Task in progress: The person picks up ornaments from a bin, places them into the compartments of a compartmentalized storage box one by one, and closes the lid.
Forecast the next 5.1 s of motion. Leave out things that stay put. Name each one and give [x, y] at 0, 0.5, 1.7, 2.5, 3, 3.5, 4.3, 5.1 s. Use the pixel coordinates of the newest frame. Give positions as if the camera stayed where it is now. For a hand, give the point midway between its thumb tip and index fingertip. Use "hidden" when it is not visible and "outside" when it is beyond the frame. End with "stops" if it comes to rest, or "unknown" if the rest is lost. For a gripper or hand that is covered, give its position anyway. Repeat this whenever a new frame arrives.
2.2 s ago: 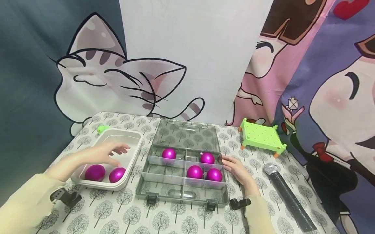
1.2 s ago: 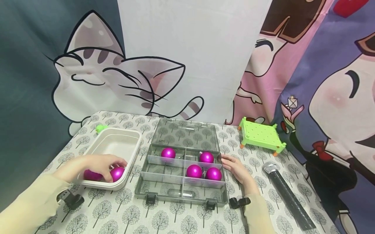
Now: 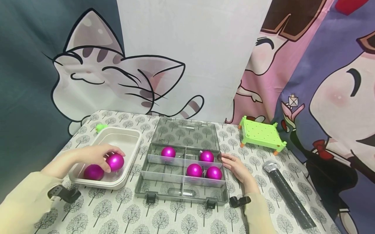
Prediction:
magenta ball ornament: [115, 162] [118, 146] [167, 151] [177, 161] [177, 163] [176, 165] [176, 166] [174, 169]
left hand: [116, 166] [120, 149] [168, 152] [178, 164] [179, 167] [179, 169] [179, 169] [174, 160]

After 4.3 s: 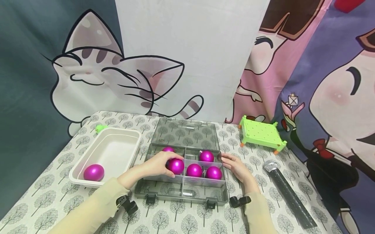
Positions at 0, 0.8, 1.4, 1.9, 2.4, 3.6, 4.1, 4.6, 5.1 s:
magenta ball ornament: [94, 173] [94, 173] [94, 173] [94, 173] [94, 173] [99, 174] [99, 170] [106, 153] [119, 141]
left hand: [179, 169] [173, 160] [136, 149] [110, 159] [106, 171] [97, 177] [98, 172] [109, 156] [122, 142]

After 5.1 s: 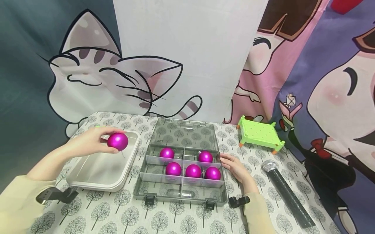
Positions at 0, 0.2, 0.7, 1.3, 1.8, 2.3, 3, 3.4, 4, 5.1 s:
magenta ball ornament: [118, 142] [124, 139] [138, 142] [149, 153] [152, 159] [154, 161] [155, 164] [155, 165] [153, 168] [153, 168]
left hand: [120, 143] [126, 140] [140, 143] [151, 155] [154, 160] [156, 163] [157, 167] [157, 168] [160, 163] [156, 122]

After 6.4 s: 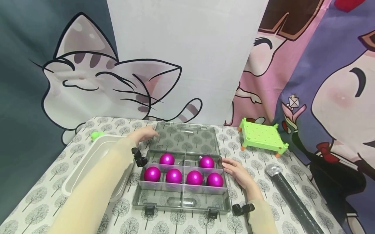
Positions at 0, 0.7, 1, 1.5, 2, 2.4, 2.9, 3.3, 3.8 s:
translucent gray storage box lid: [185, 138] [185, 138] [185, 135] [185, 130] [187, 127] [187, 128] [187, 136] [186, 145] [186, 154]
left hand: [156, 134] [151, 134] [151, 132] [150, 127] [150, 124] [147, 122] [142, 130] [139, 142] [138, 150]

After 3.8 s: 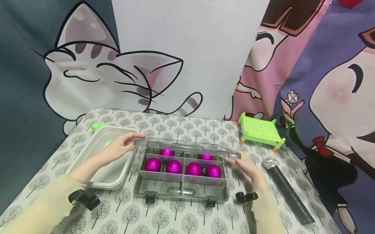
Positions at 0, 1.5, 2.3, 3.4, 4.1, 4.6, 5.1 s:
translucent gray storage box lid: [186, 146] [183, 165] stops
left hand: [140, 141] [140, 159] [144, 154] [151, 180] [150, 190] [150, 192] [151, 194]
right hand: [227, 154] [223, 158] [224, 157] [158, 187] [159, 189] stops

